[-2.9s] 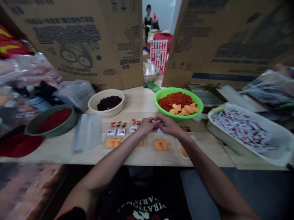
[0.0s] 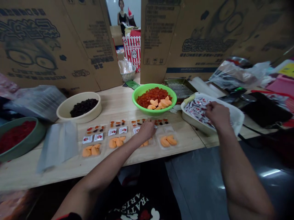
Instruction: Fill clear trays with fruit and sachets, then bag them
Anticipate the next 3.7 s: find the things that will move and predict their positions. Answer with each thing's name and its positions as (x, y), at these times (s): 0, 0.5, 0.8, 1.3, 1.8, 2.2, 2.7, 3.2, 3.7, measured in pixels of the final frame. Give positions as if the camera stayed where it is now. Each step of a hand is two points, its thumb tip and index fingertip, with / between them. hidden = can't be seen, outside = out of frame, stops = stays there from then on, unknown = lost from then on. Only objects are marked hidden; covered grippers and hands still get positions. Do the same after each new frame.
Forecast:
white and red sachet: hidden (197, 109) (192, 113) (184, 119) (168, 129) (170, 129) (174, 128) (174, 128) hidden
left hand: (154, 128)/(153, 125) (162, 135)/(162, 135) (168, 143)/(164, 133) (133, 138)/(131, 128) (150, 143)/(149, 130) (152, 141)/(150, 128) (108, 141)/(109, 130) (114, 149)/(112, 136) (67, 152)/(65, 150)
right hand: (205, 108)/(203, 107) (196, 111)/(193, 109) unknown

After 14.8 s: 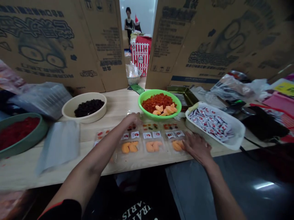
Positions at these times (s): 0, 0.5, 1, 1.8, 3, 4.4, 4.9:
clear plastic bag: (146, 125) (132, 116) (127, 109) (114, 133) (88, 148) (76, 153) (44, 154)
left hand: (143, 125)/(139, 116) (129, 112)/(120, 107) (118, 103)/(118, 104) (110, 151)/(110, 140) (84, 158)/(88, 155) (52, 169)/(61, 170) (73, 167)/(72, 147)
right hand: (183, 139)/(185, 132) (175, 144)/(179, 135) (142, 140)/(142, 130) (123, 134)/(122, 125) (86, 145)/(86, 140) (94, 145)/(85, 140) (118, 133)/(119, 127)

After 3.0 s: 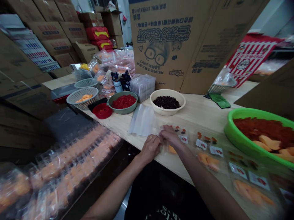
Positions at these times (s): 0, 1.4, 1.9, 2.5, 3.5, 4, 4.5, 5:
clear tray of fruit and sachets: (177, 139) (177, 139) (177, 139) (174, 140) (188, 166) (182, 162) (180, 158) (173, 162)
clear plastic bag: (162, 136) (159, 136) (144, 124) (149, 127) (173, 136) (167, 131) (157, 125) (161, 127)
left hand: (160, 143)/(162, 142) (147, 138)/(152, 142) (152, 144)/(160, 130) (158, 149)/(165, 135) (159, 144)/(175, 137) (158, 144)/(172, 136) (161, 150)/(175, 142) (171, 153)/(168, 142)
right hand: (161, 132)/(159, 128) (171, 138)/(163, 129) (190, 139)/(190, 132) (173, 133)/(175, 133) (190, 153)/(180, 140) (187, 150)/(182, 135) (184, 148)/(181, 134) (174, 145)/(176, 140)

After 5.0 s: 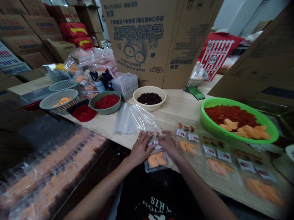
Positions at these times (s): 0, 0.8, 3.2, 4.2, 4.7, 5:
clear tray of fruit and sachets: (156, 153) (154, 147) (164, 115) stops
clear tray of fruit and sachets: (187, 139) (187, 139) (176, 148) (145, 155) (161, 148) (169, 145)
clear plastic bag: (144, 122) (148, 131) (163, 116) stops
left hand: (154, 145)/(152, 136) (159, 173)/(156, 148) (128, 127)/(128, 128) (130, 133)/(131, 128) (125, 136)/(131, 127) (132, 129)/(133, 131)
right hand: (157, 138)/(159, 133) (162, 136)/(161, 133) (180, 142)/(179, 137) (145, 145)/(139, 139) unknown

